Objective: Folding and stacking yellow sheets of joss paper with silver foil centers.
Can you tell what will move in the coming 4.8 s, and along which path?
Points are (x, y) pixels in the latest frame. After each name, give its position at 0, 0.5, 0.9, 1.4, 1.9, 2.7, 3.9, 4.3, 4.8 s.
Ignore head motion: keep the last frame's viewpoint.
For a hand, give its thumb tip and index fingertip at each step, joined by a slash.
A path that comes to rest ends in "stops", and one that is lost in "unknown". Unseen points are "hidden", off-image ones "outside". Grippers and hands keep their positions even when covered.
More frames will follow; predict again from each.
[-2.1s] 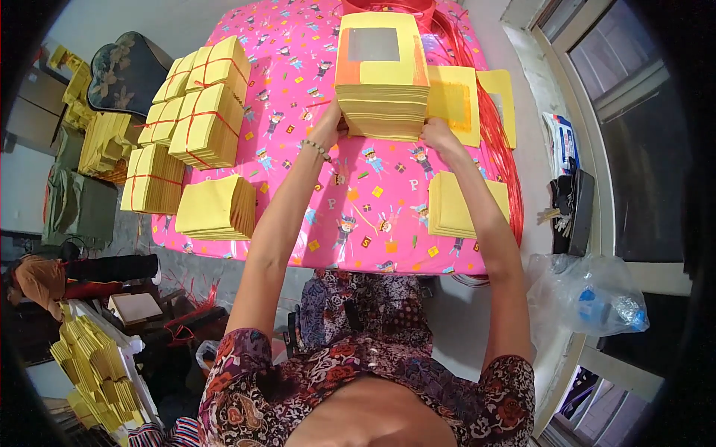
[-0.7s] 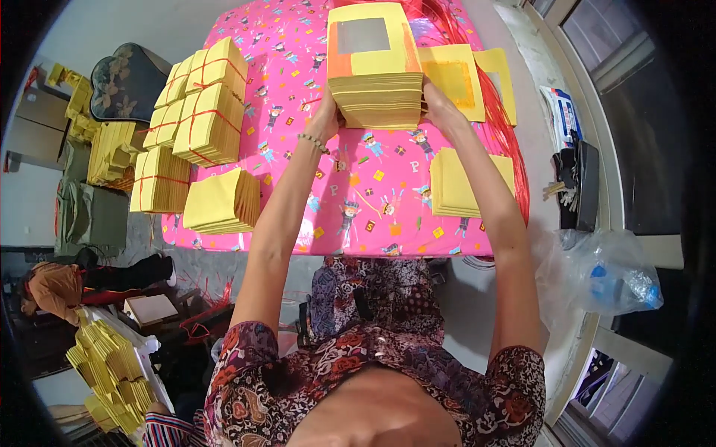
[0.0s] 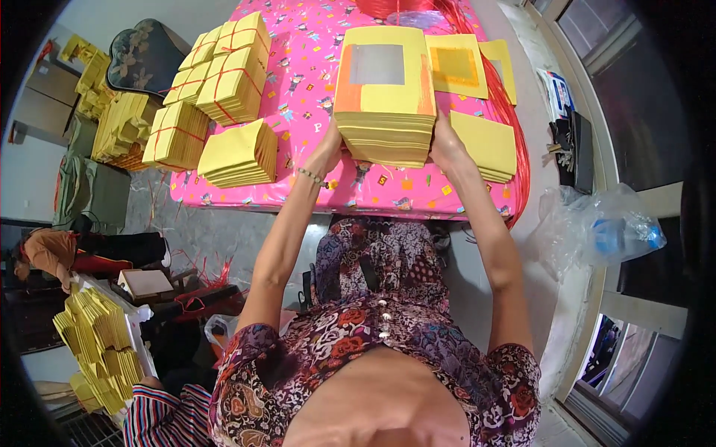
tall stack of yellow joss paper with silver foil: (385, 95) (395, 112) (398, 118) stops
small batch of yellow joss paper sheets: hidden hidden hidden hidden (393, 96) (391, 82) (390, 66) stops
left hand: (340, 109)/(358, 121) (348, 130)/(362, 138) (338, 127)/(351, 128) (384, 154)/(382, 136) (384, 149)/(384, 138) (382, 121)/(382, 110) (421, 103)/(411, 60) (422, 107)/(413, 64) (422, 112)/(411, 67)
right hand: (429, 98)/(414, 98) (447, 126)/(426, 127) (454, 143)/(445, 133) (440, 152)/(440, 137) (440, 140)/(443, 137) (431, 115)/(438, 104) (387, 42)/(387, 43) stops

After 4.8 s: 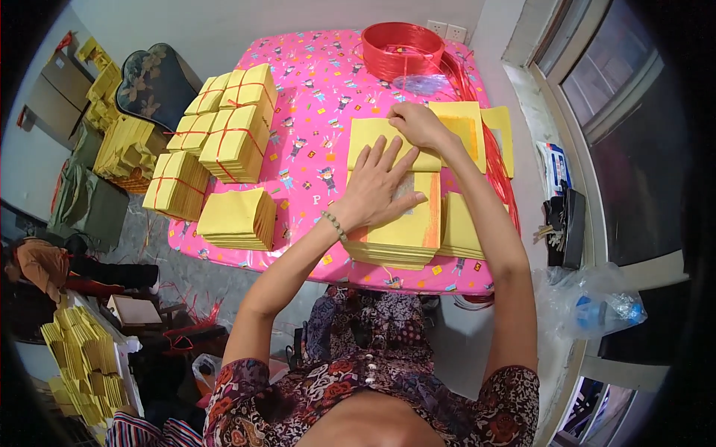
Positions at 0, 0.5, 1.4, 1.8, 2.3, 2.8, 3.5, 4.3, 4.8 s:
left hand: (422, 197)/(415, 148) (415, 201)/(411, 153) (409, 203)/(408, 153) (407, 203)/(407, 151) unknown
right hand: (393, 119)/(393, 120) (409, 176)/(414, 150) (430, 172)/(436, 173) (430, 170)/(436, 170) (425, 163)/(428, 171) (426, 164)/(428, 172) (424, 179)/(428, 150) (419, 203)/(412, 170) (422, 172)/(418, 149)

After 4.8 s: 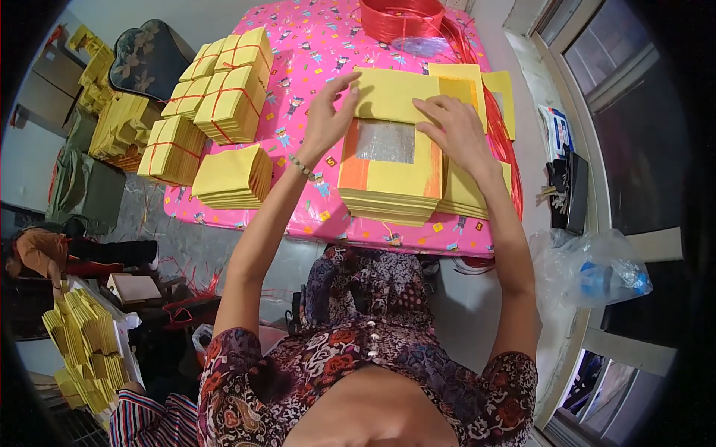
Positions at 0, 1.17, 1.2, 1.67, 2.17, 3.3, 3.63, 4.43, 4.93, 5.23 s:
small batch of yellow joss paper sheets: (396, 96) (491, 163) (490, 166) (476, 175) stops
left hand: (356, 89)/(356, 72) (471, 247)/(465, 198) (465, 256)/(467, 211) (448, 243)/(459, 208) (458, 236)/(472, 201) (463, 249)/(481, 217) (410, 210)/(419, 192) (403, 193)/(403, 179) stops
right hand: (422, 125)/(418, 103) (509, 189)/(509, 178) (508, 192)/(508, 181) (498, 195)/(501, 186) (495, 199)/(504, 190) (496, 180)/(505, 156) (444, 200)/(447, 172) (442, 189)/(448, 184) stops

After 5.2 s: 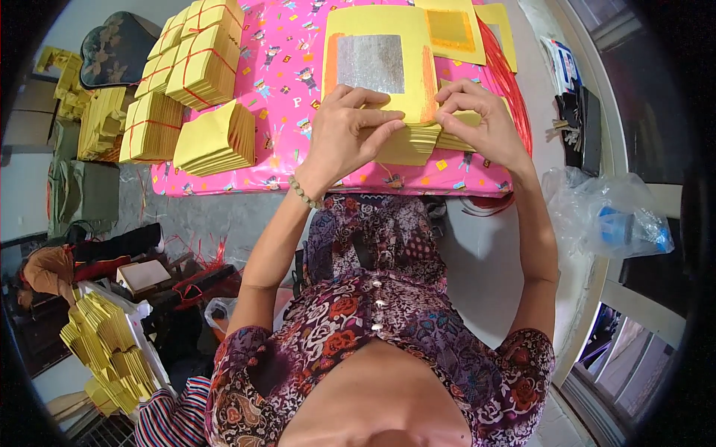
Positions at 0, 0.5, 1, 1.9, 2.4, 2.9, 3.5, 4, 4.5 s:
small batch of yellow joss paper sheets: hidden (380, 66) (379, 65) (381, 65) (377, 56) (379, 32) stops
left hand: (394, 126)/(397, 116) (396, 120)/(394, 112) (394, 119)/(394, 110) (398, 121)/(393, 107) (391, 119)/(398, 89) (382, 74)/(382, 26) unknown
right hand: (442, 119)/(445, 118) (440, 129)/(442, 113) (440, 128)/(442, 110) (439, 121)/(440, 106) (435, 102)/(435, 87) (423, 25)/(437, 31) outside (369, 14)/(370, 10) (370, 14)/(370, 9)

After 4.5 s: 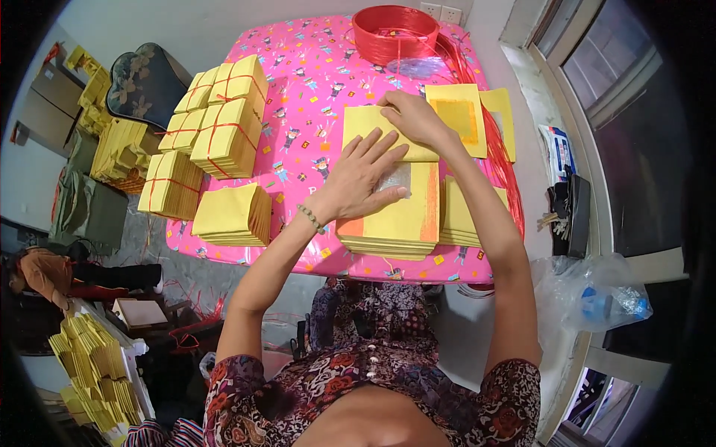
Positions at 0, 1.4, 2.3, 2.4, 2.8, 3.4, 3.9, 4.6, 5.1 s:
small batch of yellow joss paper sheets: (390, 134) (392, 134) (389, 135) (390, 135) (392, 130) (441, 144) (501, 184) (475, 201) (475, 207)
left hand: (405, 193)/(404, 146) (392, 193)/(401, 149) (370, 183)/(378, 145) (370, 180)/(377, 144) (381, 160)/(379, 132) (404, 166)/(427, 147) (466, 266)/(497, 248) (450, 264)/(464, 234) (458, 265)/(473, 235)
right hand: (384, 112)/(384, 104) (398, 198)/(414, 152) (407, 190)/(410, 153) (410, 184)/(411, 150) (410, 157)/(412, 141) (465, 166)/(466, 146) (516, 210)/(519, 192) (494, 208)/(495, 201) (493, 211)/(495, 204)

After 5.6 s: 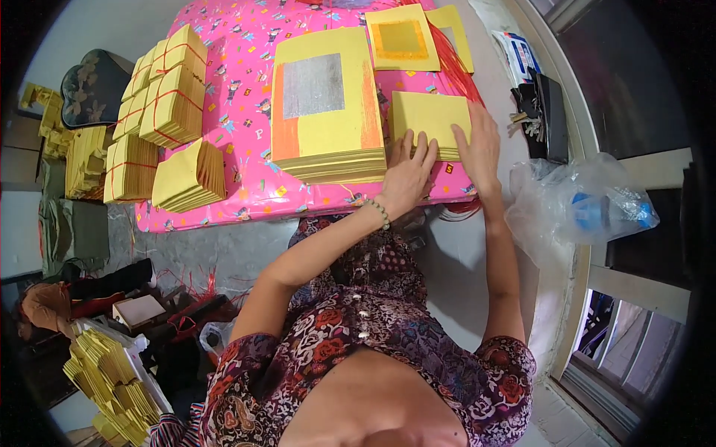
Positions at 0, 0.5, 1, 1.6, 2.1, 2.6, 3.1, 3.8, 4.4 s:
left hand: (428, 184)/(433, 140) (430, 186)/(434, 143) (403, 197)/(416, 168) (337, 158)/(336, 136) (345, 153)/(341, 138) (345, 151)/(341, 139) (339, 140)/(341, 114) (339, 138)/(348, 108) (342, 141)/(349, 106)

